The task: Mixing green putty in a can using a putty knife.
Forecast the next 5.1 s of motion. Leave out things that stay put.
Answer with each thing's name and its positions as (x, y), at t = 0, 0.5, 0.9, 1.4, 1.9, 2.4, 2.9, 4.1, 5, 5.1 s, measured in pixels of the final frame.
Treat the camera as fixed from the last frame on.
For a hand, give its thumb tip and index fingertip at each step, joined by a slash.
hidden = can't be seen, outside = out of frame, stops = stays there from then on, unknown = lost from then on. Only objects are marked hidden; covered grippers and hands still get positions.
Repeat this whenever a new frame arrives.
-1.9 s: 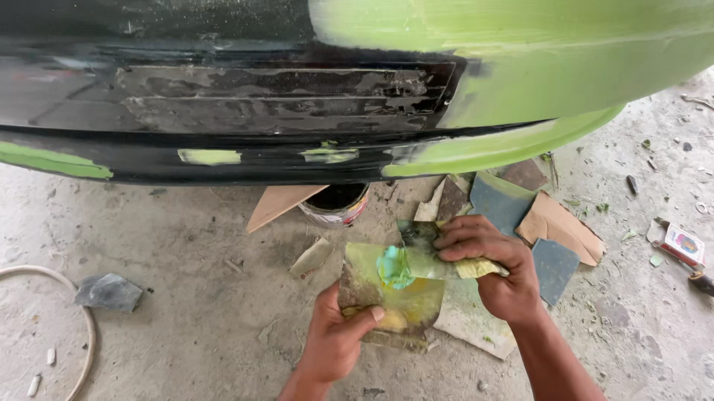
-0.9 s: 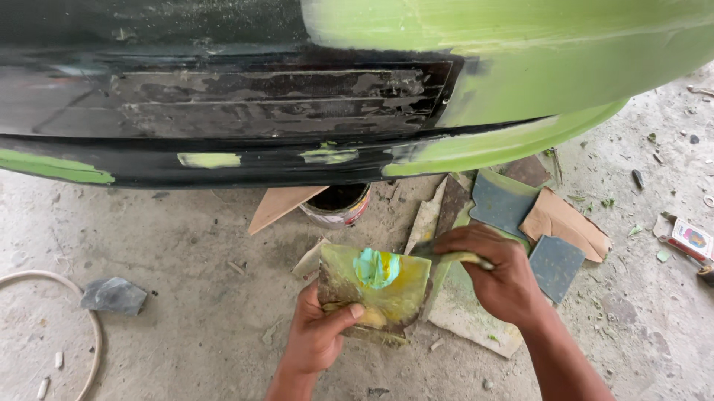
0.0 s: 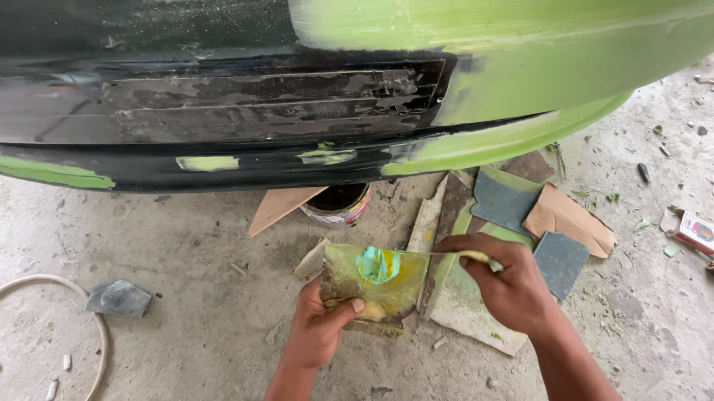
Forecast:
wide metal putty scraper with yellow-stained blade: (374, 288) (419, 291) (416, 286) (413, 278) (383, 265) (357, 320) (373, 324) (385, 297) (369, 270) (357, 260)
metal putty scraper with yellow grip: (455, 255) (521, 258) (500, 272) (461, 238) (475, 241) (434, 246) (403, 264) (426, 271) (470, 236) (440, 253)
left hand: (361, 300)/(362, 277) (399, 306)/(412, 285) (401, 298)/(414, 281) (402, 292)/(406, 266) (378, 284)/(366, 248) (359, 313)/(368, 320) (383, 319)/(387, 325) (407, 310)/(412, 289) (363, 286)/(352, 251) (359, 278)/(354, 252)
right hand: (469, 260)/(438, 249) (498, 251)/(473, 236) (478, 256)/(455, 243) (468, 230)/(482, 200) (484, 240)/(481, 235) (438, 248)/(441, 236) (404, 256)/(405, 244) (420, 265)/(423, 257) (477, 239)/(455, 216) (459, 269)/(436, 236)

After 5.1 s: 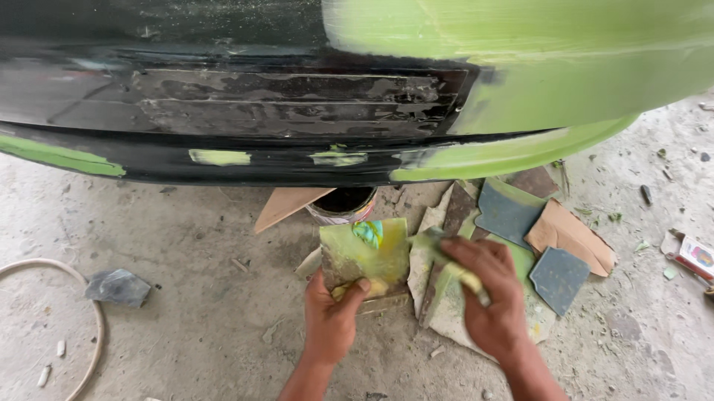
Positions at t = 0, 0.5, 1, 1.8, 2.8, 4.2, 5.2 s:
wide metal putty scraper with yellow-stained blade: (365, 263) (365, 262) (366, 262) (376, 275) (395, 282) (369, 254) (391, 299)
metal putty scraper with yellow grip: (448, 261) (414, 277) (408, 277) (448, 276) (443, 260) (413, 272) (473, 277)
left hand: (366, 281)/(362, 255) (372, 288)/(372, 282) (377, 294)/(376, 271) (375, 292)/(373, 272) (409, 304)/(415, 280) (382, 289)/(387, 267) (394, 313)/(390, 281)
right hand: (466, 278)/(446, 243) (436, 295)/(416, 260) (436, 317)/(405, 268) (479, 294)/(445, 269) (442, 261)/(468, 279) (431, 295)/(413, 259) (489, 282)/(468, 283)

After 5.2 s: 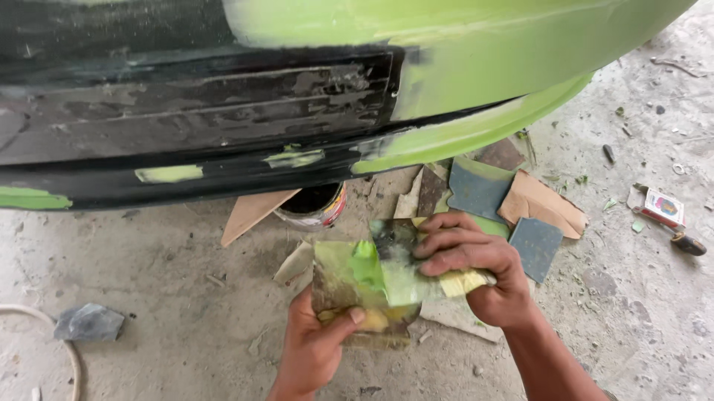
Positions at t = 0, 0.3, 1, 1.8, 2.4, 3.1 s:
wide metal putty scraper with yellow-stained blade: (357, 294) (354, 282) (350, 274) (380, 285) (380, 307) (358, 288)
metal putty scraper with yellow grip: (426, 263) (444, 216) (427, 242) (418, 244) (420, 246) (397, 256)
left hand: (361, 308)/(355, 276) (349, 303)/(343, 272) (342, 293)/(334, 262) (383, 300)/(388, 281) (369, 321)/(371, 294) (375, 298)/(378, 275)
right hand: (441, 265)/(422, 269) (452, 228)/(442, 220) (428, 249)/(433, 246) (418, 252)/(416, 255) (453, 263)/(415, 248) (400, 255)/(421, 252)

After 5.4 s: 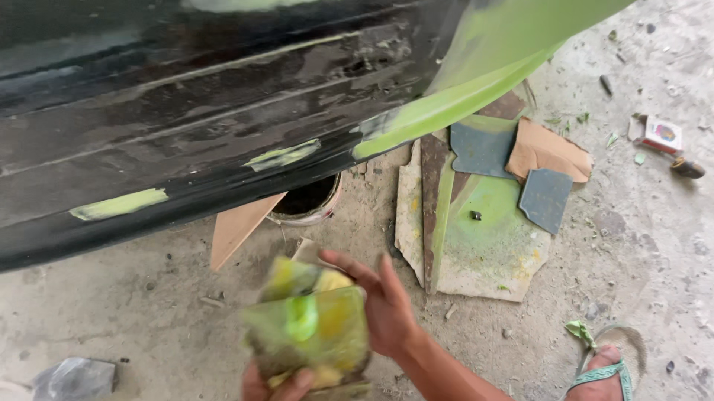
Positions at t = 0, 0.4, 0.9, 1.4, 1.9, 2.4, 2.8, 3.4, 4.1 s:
wide metal putty scraper with yellow-stained blade: (310, 338) (332, 301) (383, 313) (380, 325) (336, 304) (338, 305) (341, 303) (393, 334) (356, 314)
metal putty scraper with yellow grip: (303, 278) (443, 246) (416, 272) (443, 290) (413, 291) (393, 310) (402, 308) (438, 265) (426, 252)
left hand: (323, 372)/(307, 332) (339, 322)/(323, 290) (403, 333)/(383, 281) (385, 343)/(381, 313) (352, 328)/(344, 305) (353, 334)/(348, 310) (353, 331)/(345, 300) (385, 356)/(377, 320) (373, 345)/(361, 309)
right hand: (378, 258)/(322, 255) (448, 247)/(450, 232) (420, 266)/(423, 245) (478, 289)/(451, 318) (442, 295)/(411, 278) (421, 326)/(378, 307) (423, 320)/(384, 302) (479, 267)/(444, 283) (428, 250)/(451, 265)

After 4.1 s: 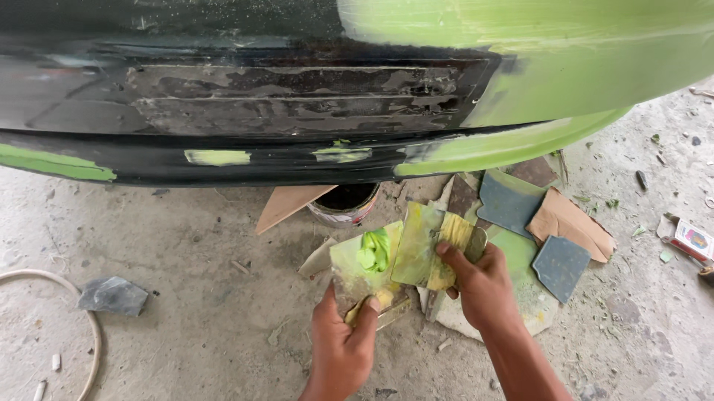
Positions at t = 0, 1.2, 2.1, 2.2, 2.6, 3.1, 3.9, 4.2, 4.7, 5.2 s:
wide metal putty scraper with yellow-stained blade: (367, 274) (355, 273) (352, 252) (353, 259) (390, 299) (367, 280) (390, 287) (378, 288) (380, 297) (377, 298)
metal putty scraper with yellow grip: (434, 248) (452, 244) (399, 274) (414, 277) (443, 251) (445, 257) (451, 249) (437, 262) (463, 235) (455, 263)
left hand: (374, 300)/(372, 272) (356, 292)/(343, 258) (364, 287)/(361, 268) (364, 288)/(360, 268) (383, 313)/(379, 281) (356, 306)/(357, 283) (386, 304)/(390, 288) (382, 301)/(379, 271) (367, 312)/(366, 280) (363, 307)/(361, 280)
right hand: (436, 247)/(452, 264) (458, 251)/(439, 230) (423, 288)/(399, 264) (424, 288)/(414, 268) (487, 270)/(443, 256) (450, 259)/(452, 254) (448, 261)/(441, 258) (467, 274)/(436, 270) (475, 243)/(460, 235) (466, 261)/(449, 252)

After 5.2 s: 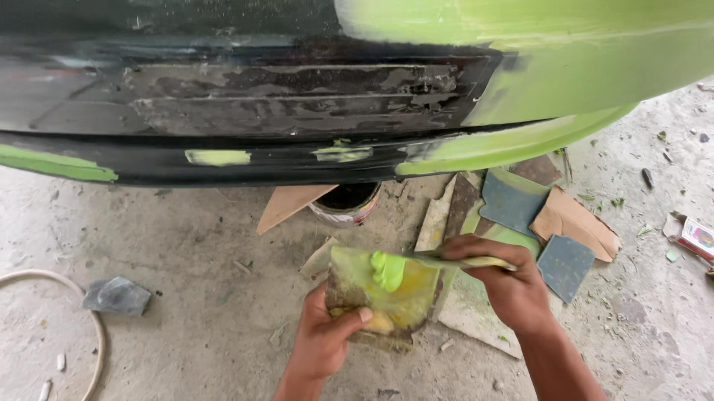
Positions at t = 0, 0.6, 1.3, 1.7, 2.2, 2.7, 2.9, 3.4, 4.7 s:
wide metal putty scraper with yellow-stained blade: (380, 296) (399, 290) (433, 298) (427, 295) (410, 290) (380, 290) (374, 290) (373, 285) (374, 293)
metal putty scraper with yellow grip: (460, 262) (513, 260) (463, 255) (493, 260) (483, 292) (463, 249) (474, 227) (469, 248) (482, 252)
left hand: (366, 306)/(364, 278) (385, 300)/(390, 277) (421, 305)/(426, 296) (415, 306)/(420, 289) (397, 296)/(404, 278) (365, 297)/(368, 274) (359, 297)/(360, 268) (360, 295)/(363, 271) (363, 300)/(366, 276)
right hand: (471, 260)/(453, 251) (498, 245)/(472, 217) (454, 235)/(452, 220) (468, 239)/(453, 224) (455, 268)/(427, 259) (473, 236)/(468, 211) (494, 229)/(502, 217) (486, 258)/(488, 242) (502, 264)/(499, 248)

